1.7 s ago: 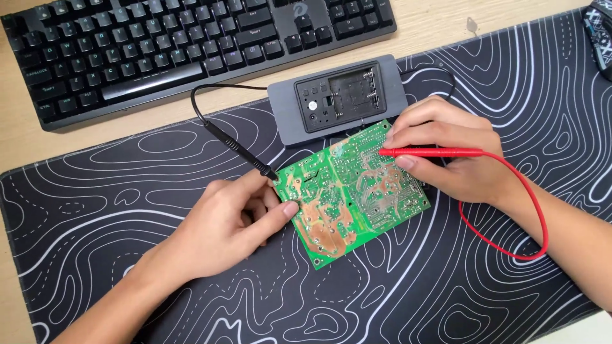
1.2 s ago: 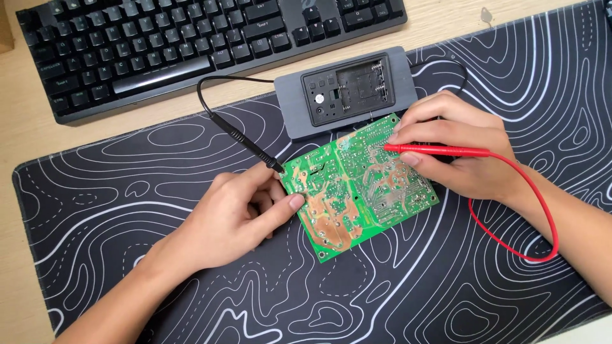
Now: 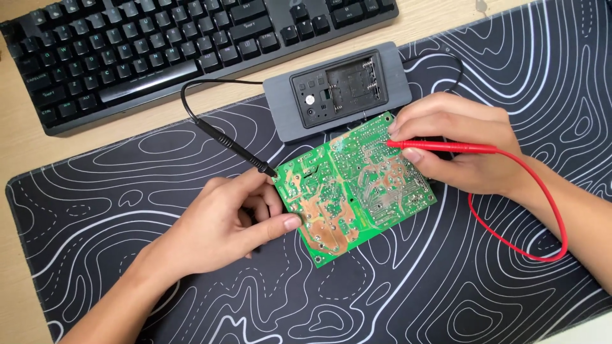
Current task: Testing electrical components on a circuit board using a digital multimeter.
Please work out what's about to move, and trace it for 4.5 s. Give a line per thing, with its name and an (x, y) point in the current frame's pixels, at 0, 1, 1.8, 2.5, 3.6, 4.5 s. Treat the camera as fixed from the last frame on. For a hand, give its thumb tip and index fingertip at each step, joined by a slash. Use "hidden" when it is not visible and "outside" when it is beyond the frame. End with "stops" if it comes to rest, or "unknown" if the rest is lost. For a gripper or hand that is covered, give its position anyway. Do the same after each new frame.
red multimeter test probe: (441, 146) (447, 146) (445, 142) (450, 140) (449, 142) (448, 130)
left hand: (296, 223)/(267, 219) (295, 226)/(264, 219) (298, 226)/(268, 219) (300, 228)/(270, 221) (300, 224)/(269, 217) (289, 207)/(286, 184)
right hand: (404, 148)/(396, 141) (408, 141)/(401, 136) (409, 140)/(402, 131) (413, 137)/(406, 131) (412, 137)/(401, 133) (413, 131)/(405, 129)

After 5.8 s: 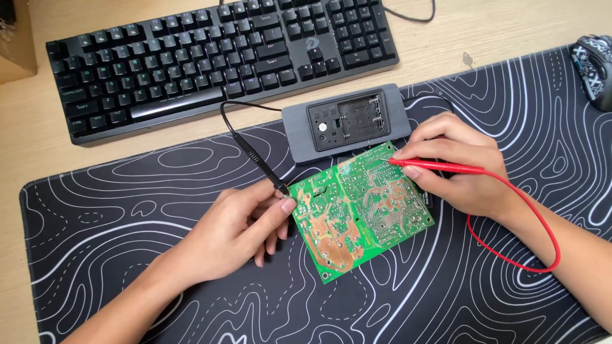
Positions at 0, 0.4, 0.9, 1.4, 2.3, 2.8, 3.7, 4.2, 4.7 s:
red multimeter test probe: (435, 165) (440, 162) (438, 181) (439, 230) (417, 260) (406, 268) (399, 270) (400, 279) (398, 276)
left hand: (291, 205)/(277, 226) (290, 205)/(279, 227) (290, 204)/(279, 227) (291, 205)/(278, 227) (290, 204)/(278, 234) (291, 204)/(278, 234) (305, 221)/(283, 248) (304, 220)/(280, 249) (306, 221)/(277, 244)
right hand: (404, 166)/(397, 155) (409, 161)/(401, 155) (403, 180)/(397, 173) (397, 223)/(389, 221) (386, 259)/(365, 245) (372, 262)/(354, 251) (364, 264)/(346, 252) (363, 267)/(346, 253) (366, 271)/(348, 251)

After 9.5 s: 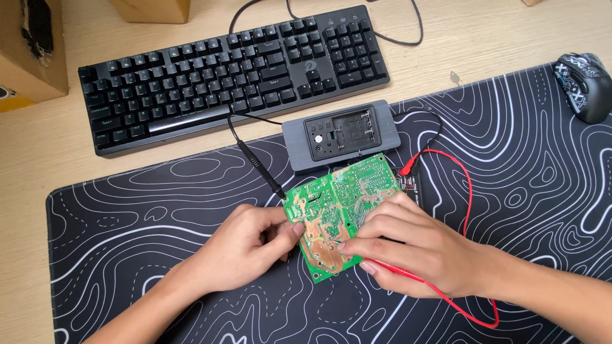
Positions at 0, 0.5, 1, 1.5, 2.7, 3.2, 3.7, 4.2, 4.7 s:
red multimeter test probe: (391, 269) (393, 266) (398, 257) (402, 253) (400, 244) (410, 234) (426, 233) (426, 228) (431, 225)
left hand: (301, 227)/(272, 252) (302, 228)/(267, 247) (312, 271)/(315, 245) (324, 281)/(321, 237) (332, 282)/(336, 252) (330, 271)/(332, 250) (325, 277)/(334, 249) (320, 276)/(336, 249) (318, 273)/(340, 248)
right hand: (362, 266)/(345, 251) (364, 264)/(347, 251) (369, 257)/(350, 245) (372, 252)/(353, 242) (374, 243)/(355, 235) (381, 233)/(363, 223) (393, 232)/(377, 225) (393, 223)/(378, 224) (399, 216)/(384, 220)

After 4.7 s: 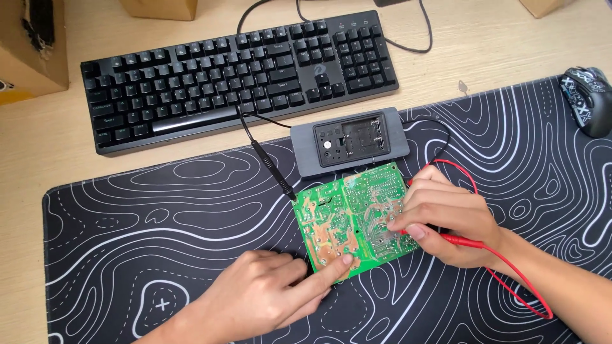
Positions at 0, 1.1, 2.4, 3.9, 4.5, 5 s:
red multimeter test probe: (441, 237) (438, 234) (439, 231) (436, 230) (436, 229) (436, 224)
left hand: (323, 282)/(347, 258) (322, 281)/(341, 259) (325, 291)/(329, 262) (331, 307)/(347, 265) (327, 298)/(348, 262) (320, 286)/(344, 258)
right hand: (409, 227)/(392, 230) (407, 223)/(391, 229) (406, 220)/(389, 225) (406, 218)/(389, 225) (407, 218)/(391, 225) (409, 211)/(394, 217)

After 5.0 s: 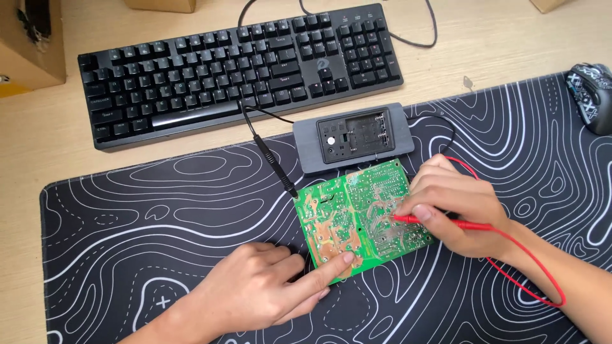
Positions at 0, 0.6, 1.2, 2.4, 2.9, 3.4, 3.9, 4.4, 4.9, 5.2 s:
red multimeter test probe: (443, 223) (456, 197) (453, 201) (438, 198) (440, 195) (442, 192) stops
right hand: (415, 209)/(399, 215) (430, 179)/(415, 196) (426, 180)/(410, 197) (410, 183)/(394, 187) (413, 181)/(397, 185) (414, 179)/(398, 185) (415, 177)/(399, 185) stops

